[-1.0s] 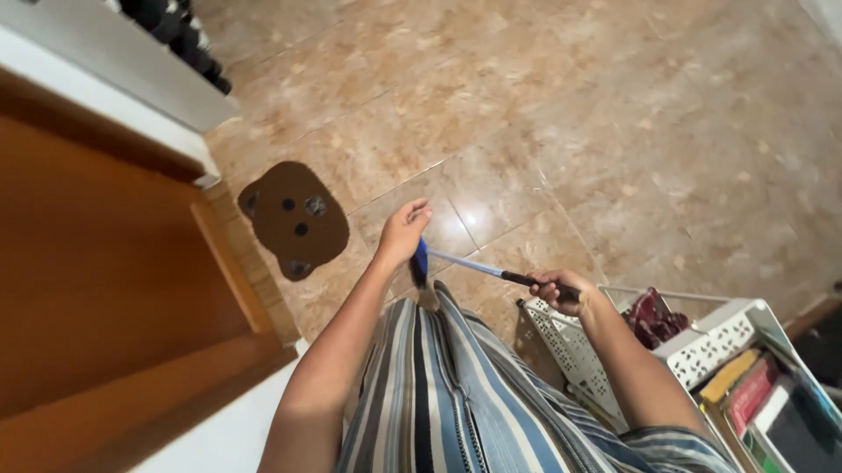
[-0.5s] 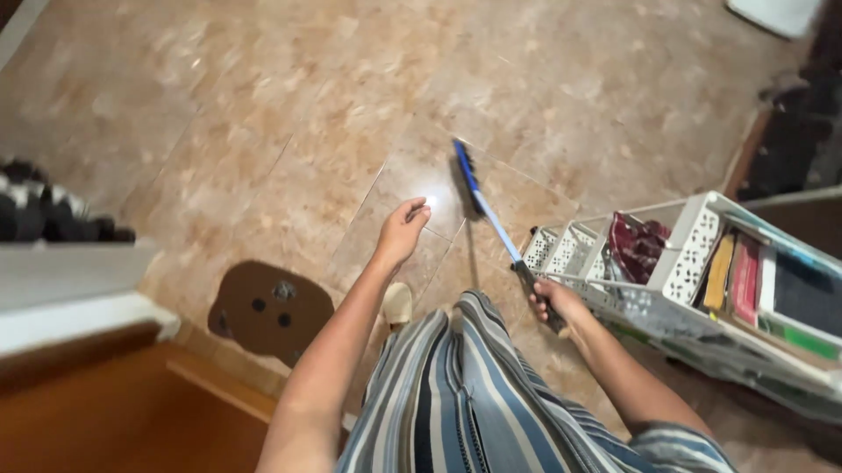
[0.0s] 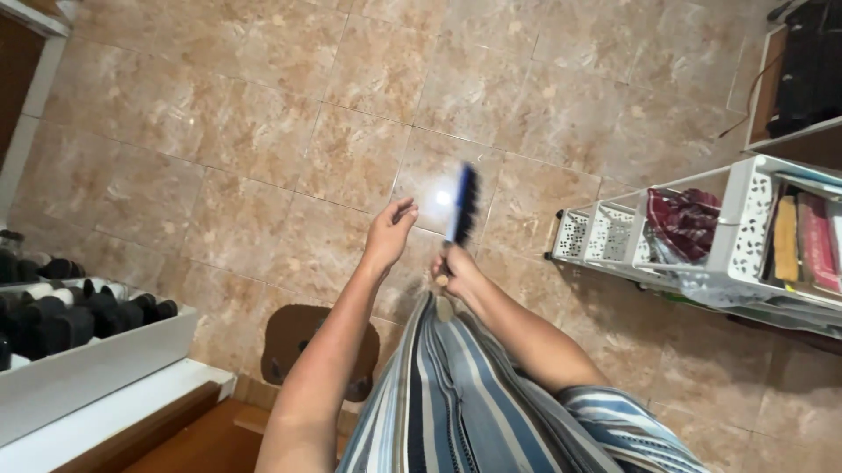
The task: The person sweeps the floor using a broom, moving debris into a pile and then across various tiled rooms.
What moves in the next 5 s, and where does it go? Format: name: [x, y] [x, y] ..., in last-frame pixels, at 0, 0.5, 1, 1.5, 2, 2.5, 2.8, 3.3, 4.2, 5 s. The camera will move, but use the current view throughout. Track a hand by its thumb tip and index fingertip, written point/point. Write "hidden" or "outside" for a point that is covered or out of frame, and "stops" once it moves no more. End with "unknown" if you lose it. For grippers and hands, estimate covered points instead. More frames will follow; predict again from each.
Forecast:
blue broom with black bristles: [457, 223] [530, 187] [502, 129] [649, 138] [556, 86] [649, 89] [713, 133] [801, 124] outside outside
left hand: [414, 213]/[412, 200] [454, 171]/[453, 158] [524, 87]/[522, 80] [590, 70]/[591, 65] [619, 1]/[620, 2] outside outside outside outside outside
right hand: [444, 246]/[442, 253] [549, 237]/[548, 236] [502, 154]/[505, 156] [608, 182]/[612, 181] [527, 106]/[528, 108] [619, 134]/[617, 136] [682, 129]/[682, 129] [758, 119]/[758, 119] [728, 28]/[729, 34] outside

